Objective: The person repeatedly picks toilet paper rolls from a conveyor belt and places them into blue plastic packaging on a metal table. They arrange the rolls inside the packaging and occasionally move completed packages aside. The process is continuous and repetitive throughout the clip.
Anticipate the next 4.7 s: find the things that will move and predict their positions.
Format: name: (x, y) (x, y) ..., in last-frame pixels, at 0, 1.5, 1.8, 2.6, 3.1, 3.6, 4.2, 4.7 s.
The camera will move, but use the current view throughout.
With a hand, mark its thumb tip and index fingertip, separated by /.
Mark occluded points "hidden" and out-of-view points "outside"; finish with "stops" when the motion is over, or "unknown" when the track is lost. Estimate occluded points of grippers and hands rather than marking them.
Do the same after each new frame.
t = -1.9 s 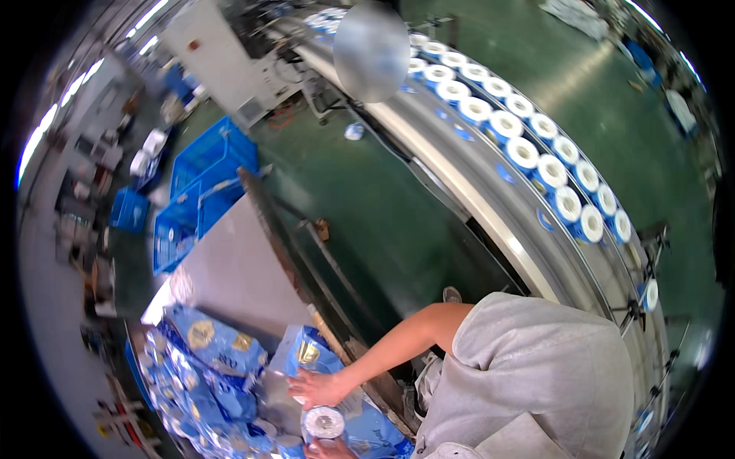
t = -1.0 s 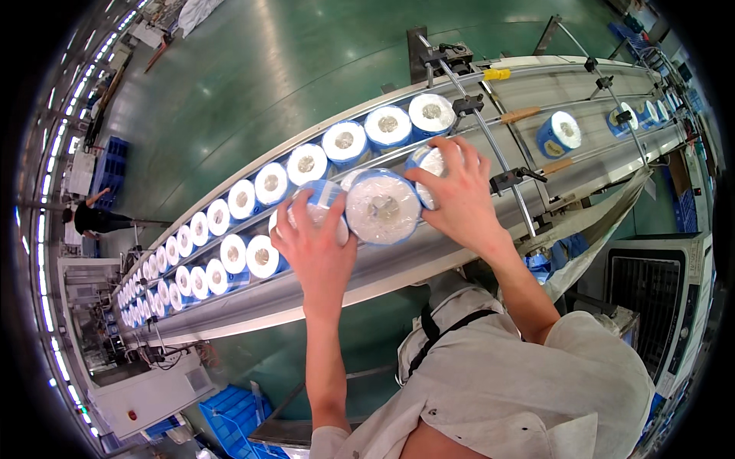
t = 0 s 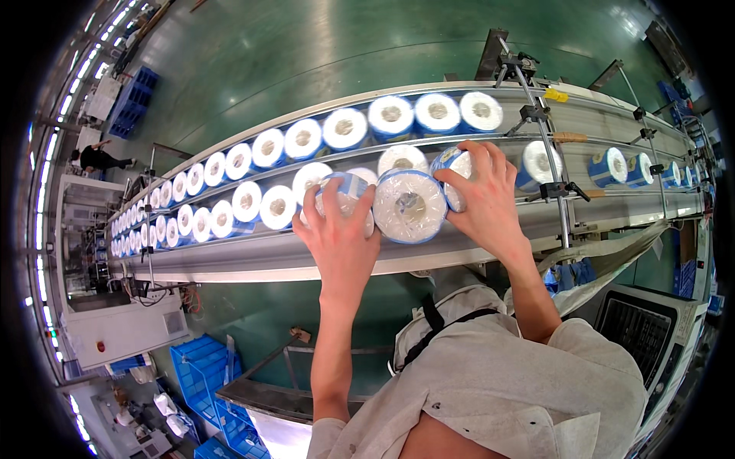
bunch of three wrapped toilet rolls: (409, 207) (314, 195) (271, 186) hidden hidden hidden hidden hidden
blue-wrapped toilet roll: hidden (336, 130) (335, 122) (522, 438) (534, 429) stops
crumpled blue plastic bag: (386, 446) (386, 446) (386, 446) (386, 446) (450, 437) (432, 398) (457, 416) (462, 422)
left hand: (368, 227)/(370, 192) (305, 203)/(286, 182) (335, 320)/(321, 312) (548, 446)/(528, 449) (498, 444)/(496, 445) (475, 385)/(466, 389) (460, 419)/(454, 410) (479, 413)/(476, 415)
right hand: (451, 208)/(440, 179) (325, 132)/(330, 94) (302, 126)/(298, 104) (477, 444)/(470, 456) (441, 424)/(436, 431) (381, 415)/(364, 418) (451, 431)/(430, 441) (435, 437)/(429, 425)

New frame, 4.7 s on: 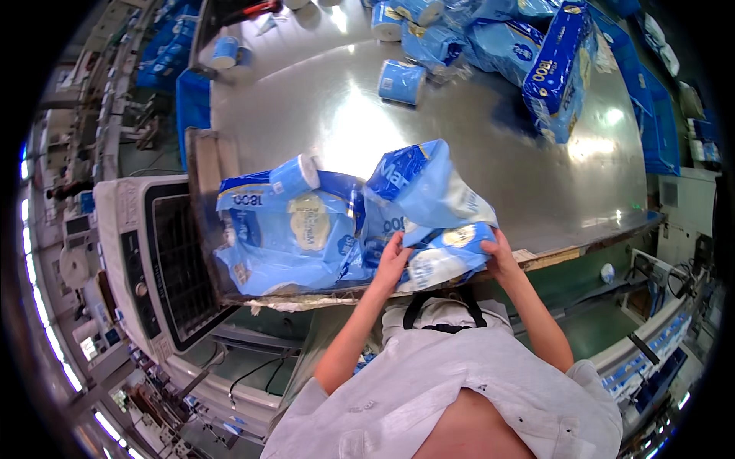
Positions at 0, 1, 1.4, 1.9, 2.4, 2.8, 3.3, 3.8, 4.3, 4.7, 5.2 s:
blue-wrapped toilet roll: (294, 177) (294, 177) (294, 177) (326, 192) (323, 205) (270, 211) (295, 226) (344, 274) (447, 284) (560, 331) (509, 454)
blue-wrapped toilet roll: hidden (359, 226) (144, 124) hidden hidden hidden hidden hidden hidden hidden hidden
blue-wrapped toilet roll: (402, 83) (402, 83) (402, 83) (417, 77) (301, 106) hidden hidden hidden hidden hidden hidden
crumpled blue plastic bag: (427, 218) (418, 218) (409, 216) (418, 161) (418, 161) (418, 161) (418, 161) (418, 161) (418, 161) (418, 161) hidden
left hand: (413, 250)/(413, 239) (324, 241)/(339, 210) (182, 151)/(177, 143) (344, 211)/(319, 176) (341, 218)/(304, 200) (300, 225)/(246, 215) (327, 254)/(269, 210) (366, 312)/(321, 236) (439, 321)/(421, 254) (542, 318)/(545, 290) (520, 373)/(532, 370)
right hand: (480, 245)/(475, 221) (450, 247)/(446, 214) (423, 243)/(424, 223) (415, 91)/(417, 52) (287, 94)/(301, 87) (248, 168)/(248, 147) (308, 253)/(300, 189) (346, 314)/(338, 229) (439, 341)/(474, 267) (538, 359)/(578, 324) (504, 443)/outside

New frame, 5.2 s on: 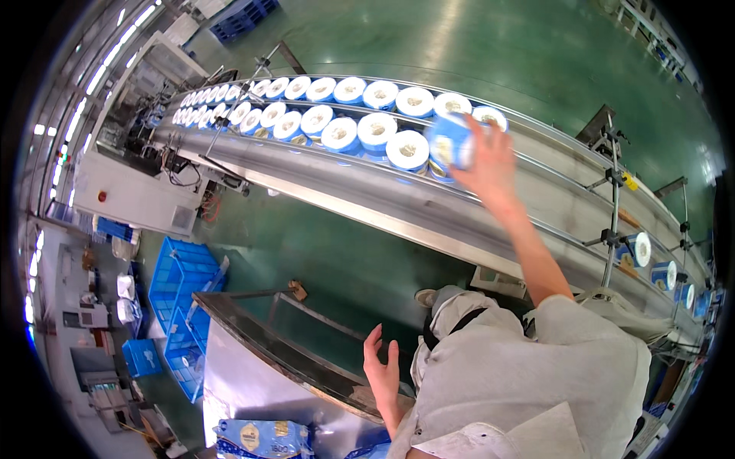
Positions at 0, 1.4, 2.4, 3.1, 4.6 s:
crumpled blue plastic bag: hidden (413, 450) (372, 430) (586, 359) (537, 279)
flat empty blue plastic bag: hidden outside outside (607, 324) (553, 286)
left hand: (392, 344)/(378, 330) (489, 434)/(501, 443) (409, 443)/(417, 448) (567, 346)/(576, 341) (567, 309)/(572, 307)
right hand: (455, 174)/(468, 120) (429, 427)/(413, 436) (361, 410)/(372, 414) (530, 442)/(540, 438) (517, 413)/(524, 422)

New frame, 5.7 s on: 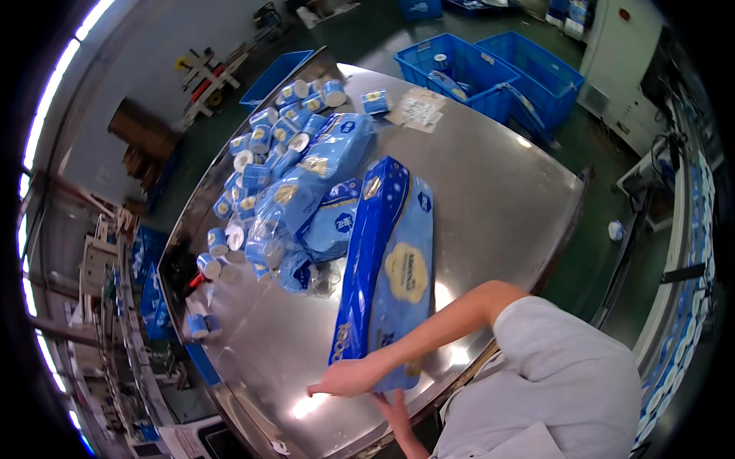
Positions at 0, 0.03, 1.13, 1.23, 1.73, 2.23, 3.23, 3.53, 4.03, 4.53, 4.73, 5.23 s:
long blue toilet roll package: (385, 275) (381, 281) (438, 339) (440, 336) (439, 331) (440, 329) (401, 368) (402, 349) (390, 347) (427, 342) (424, 344) (404, 351)
left hand: (400, 387)/(370, 384) (389, 388)/(362, 385) (388, 389)/(389, 397) (388, 389)/(389, 396) (412, 363)/(389, 351) (431, 343)/(422, 320) (320, 388)/(321, 380) (323, 388)/(321, 373) (427, 276)/(427, 259) (423, 275)/(425, 274) (431, 280)/(431, 281) (433, 341)/(419, 322)
right hand: (335, 392)/(313, 395) (328, 386)/(306, 387) (409, 343)/(405, 341) (405, 377)/(396, 377) (525, 259)/(508, 260) (458, 336)/(454, 322) (430, 438)/(421, 437) (412, 395)/(404, 390) (447, 314)/(445, 306) (487, 352)/(489, 348) (480, 340)/(482, 333) (466, 299)/(438, 280)

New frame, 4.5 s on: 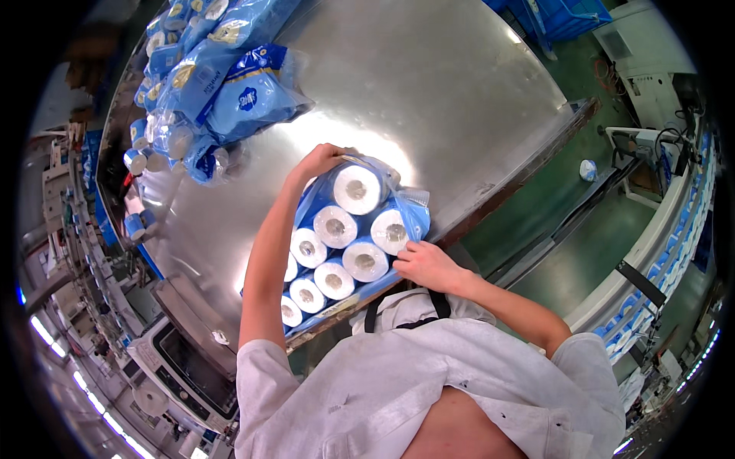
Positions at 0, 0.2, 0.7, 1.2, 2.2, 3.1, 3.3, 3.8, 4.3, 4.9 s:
long blue toilet roll package: (339, 241) (339, 241) (316, 246) stops
bunch of three wrapped toilet rolls: (357, 189) (357, 189) (356, 203) (370, 204) (324, 255) (323, 287) (326, 287) (295, 275) (423, 278) (445, 420)
left hand: (345, 158)/(349, 156) (355, 164)/(356, 164) (345, 240)/(330, 217) (344, 232)/(335, 212) (308, 285)/(297, 255) (308, 311)/(280, 284) (315, 313)/(288, 288) (295, 299)/(272, 284) (399, 287)/(413, 279) (457, 414)/(461, 429)
right hand: (401, 270)/(404, 267) (397, 253)/(400, 246) (389, 197)/(357, 169) (396, 196)/(368, 172) (353, 258)/(307, 233) (314, 296)/(305, 264) (335, 282)/(292, 260) (320, 284)/(306, 265) (447, 319)/(461, 316) (431, 426)/(438, 436)

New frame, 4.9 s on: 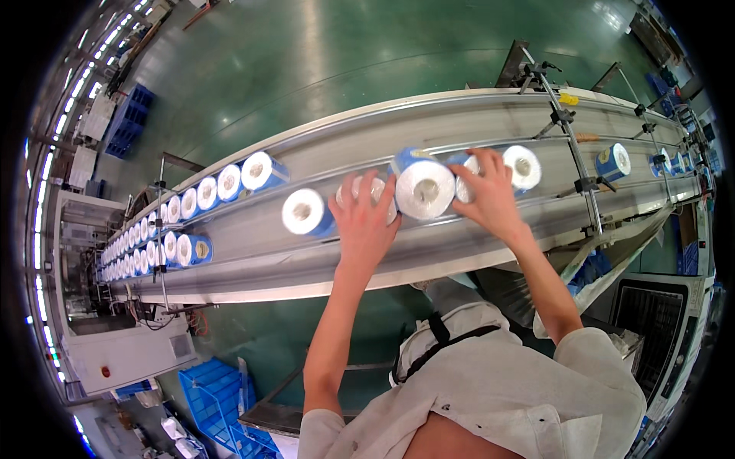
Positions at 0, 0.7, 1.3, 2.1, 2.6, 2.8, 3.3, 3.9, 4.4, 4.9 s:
long blue toilet roll package: outside outside (452, 438) (452, 431) (452, 431) (452, 431) (452, 431) hidden hidden hidden
bunch of three wrapped toilet rolls: outside outside outside outside outside outside outside (327, 306) (545, 101) (581, 131)
left hand: (389, 221)/(389, 184) (374, 382)/(356, 381) (473, 413)/(468, 414) (436, 420)/(428, 446) (428, 426)/(419, 440) (428, 426)/(419, 440) outside (312, 303)/(286, 283) (463, 158)/(473, 120) (505, 187)/(519, 149)
right hand: (452, 205)/(447, 172) (326, 361)/(308, 358) (436, 439)/(434, 452) (383, 419)/(387, 436) (386, 418)/(389, 438) (388, 419)/(391, 438) outside (364, 251)/(331, 236) (541, 154)/(533, 118) (575, 194)/(571, 156)

